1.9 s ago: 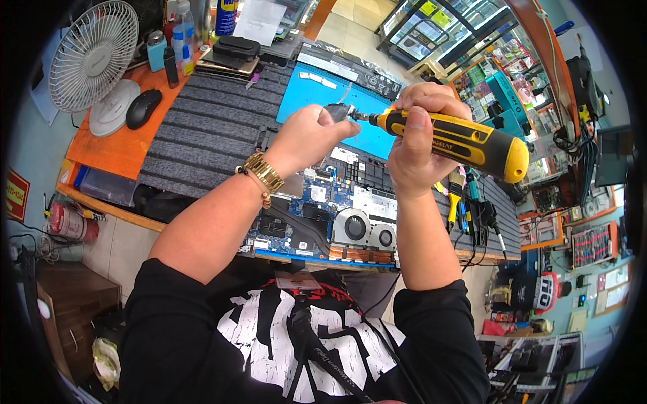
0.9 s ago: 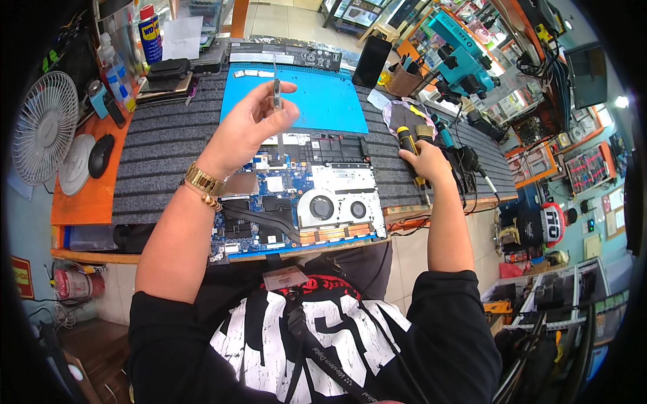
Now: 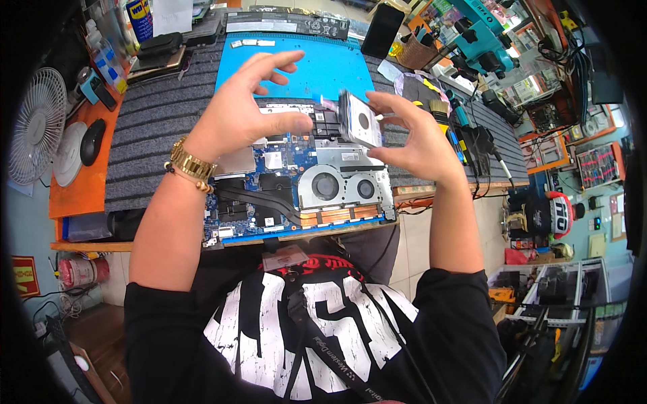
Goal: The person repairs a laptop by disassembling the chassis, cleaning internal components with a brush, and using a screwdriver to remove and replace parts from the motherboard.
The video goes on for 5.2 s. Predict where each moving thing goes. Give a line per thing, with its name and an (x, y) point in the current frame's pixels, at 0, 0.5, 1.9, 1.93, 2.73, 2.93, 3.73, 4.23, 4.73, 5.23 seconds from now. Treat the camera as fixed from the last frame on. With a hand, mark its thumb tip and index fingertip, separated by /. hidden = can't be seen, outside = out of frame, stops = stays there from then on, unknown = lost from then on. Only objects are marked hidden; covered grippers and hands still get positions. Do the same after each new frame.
yellow and black electric screwdriver: (426, 113) (426, 113) (426, 113) (426, 113) (425, 125) (428, 121) (358, 20) (353, 20) (363, 16) (369, 20)
silver laptop hard drive: (361, 122) (361, 152) stops
left hand: (308, 132)/(301, 55) (294, 99)/(286, 63) (286, 98)/(283, 83) (285, 97)/(284, 83) (280, 103)/(279, 89) (280, 104)/(279, 90) (276, 97)/(269, 90) (273, 92)/(269, 87) (272, 73)/(270, 64) (279, 73)/(276, 73)
right hand: (371, 152)/(370, 95) (381, 171)/(364, 132) (397, 164)/(386, 139) (399, 163)/(388, 138) (426, 126)/(444, 112) (421, 133)/(432, 127) (344, 19)/(355, 18) (341, 21)/(351, 19) (371, 10)/(366, 10) (380, 22)/(374, 17)

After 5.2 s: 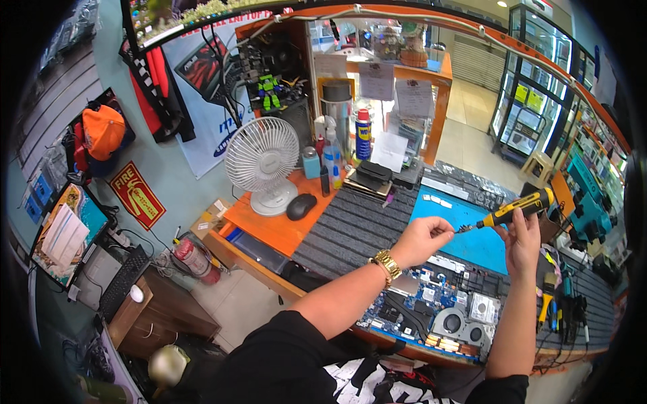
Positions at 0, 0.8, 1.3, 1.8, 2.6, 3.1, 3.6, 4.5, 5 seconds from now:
yellow and black electric screwdriver: (514, 210) (515, 220) (554, 239) (547, 279) (540, 276) (540, 275) (539, 276) (506, 188) (503, 187)
left hand: (454, 237)/(451, 235) (456, 245)/(454, 243) (448, 252)/(447, 235) (443, 257)/(443, 246) stops
right hand: (520, 211)/(518, 204) (520, 221)/(518, 211) (547, 243)/(552, 230) (535, 284)/(545, 269) (522, 285)/(537, 264) (522, 285)/(537, 263) (522, 288)/(536, 268) (494, 189)/(504, 184) (493, 187)/(501, 185)

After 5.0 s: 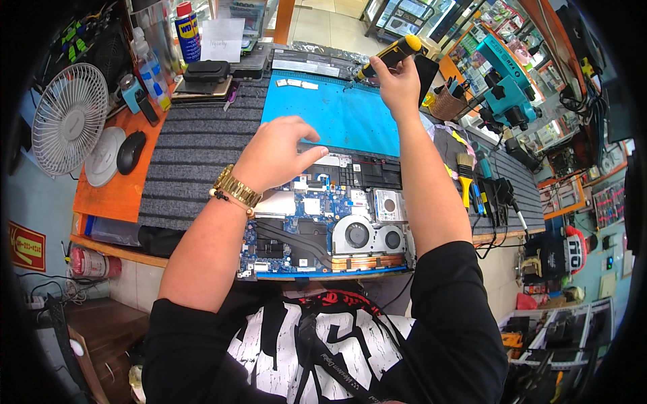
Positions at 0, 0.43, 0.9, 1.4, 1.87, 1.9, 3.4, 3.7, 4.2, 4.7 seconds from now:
yellow and black electric screwdriver: (388, 58) (406, 66) (416, 74) (417, 76) (417, 80) (417, 80) (429, 154) (439, 149) (449, 139) (449, 139)
left hand: (324, 153)/(314, 143) (316, 130)/(311, 117) (323, 125)/(320, 118) (321, 126)/(319, 120) (320, 127)/(317, 122) (320, 127)/(317, 122) (318, 129)/(312, 127) (319, 135)/(316, 132) (345, 178)/(352, 171) (347, 177)/(347, 174)
right hand: (373, 58)/(385, 56) (404, 62)/(405, 60) (423, 72)/(416, 66) (426, 73)/(418, 64) (416, 78)/(415, 67) (416, 78)/(414, 67) (413, 168)/(423, 144) (425, 160)/(433, 137) (459, 145)/(452, 120) (456, 145)/(450, 119)

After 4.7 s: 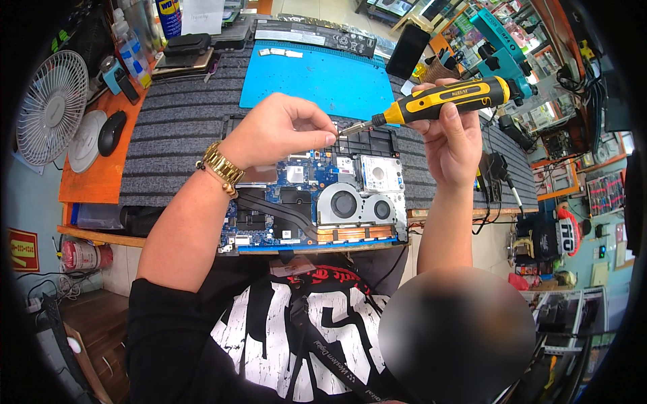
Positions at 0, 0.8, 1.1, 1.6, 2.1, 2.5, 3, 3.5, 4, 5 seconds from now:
yellow and black electric screwdriver: (442, 102) (426, 117) (417, 117) (408, 112) (408, 113) (410, 115) (444, 113) (436, 107) (433, 107) (432, 154)
left hand: (332, 141)/(332, 139) (319, 118)/(321, 114) unknown
right hand: (450, 107)/(442, 82) (409, 132)/(421, 107) (398, 134)/(411, 108) (387, 134)/(399, 102) (386, 133)/(399, 103) (387, 135)/(399, 104) (435, 120)/(440, 94) (441, 116)/(446, 91) (433, 114)/(439, 90) (410, 175)/(424, 137)

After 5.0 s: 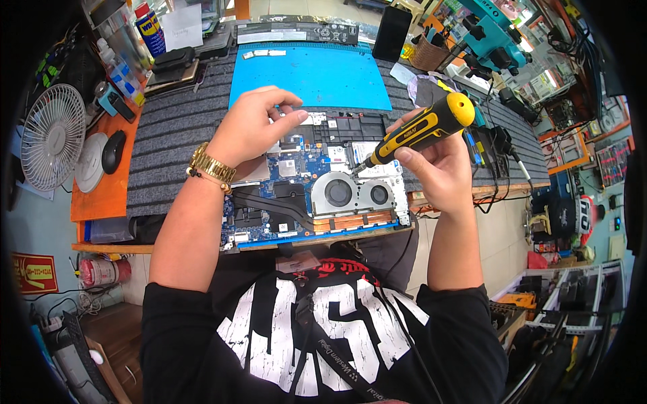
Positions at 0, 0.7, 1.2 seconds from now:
yellow and black electric screwdriver: (419, 131) (411, 132) (405, 139)
right hand: (399, 155)/(409, 116) (392, 158)/(401, 119) (382, 170)/(388, 130)

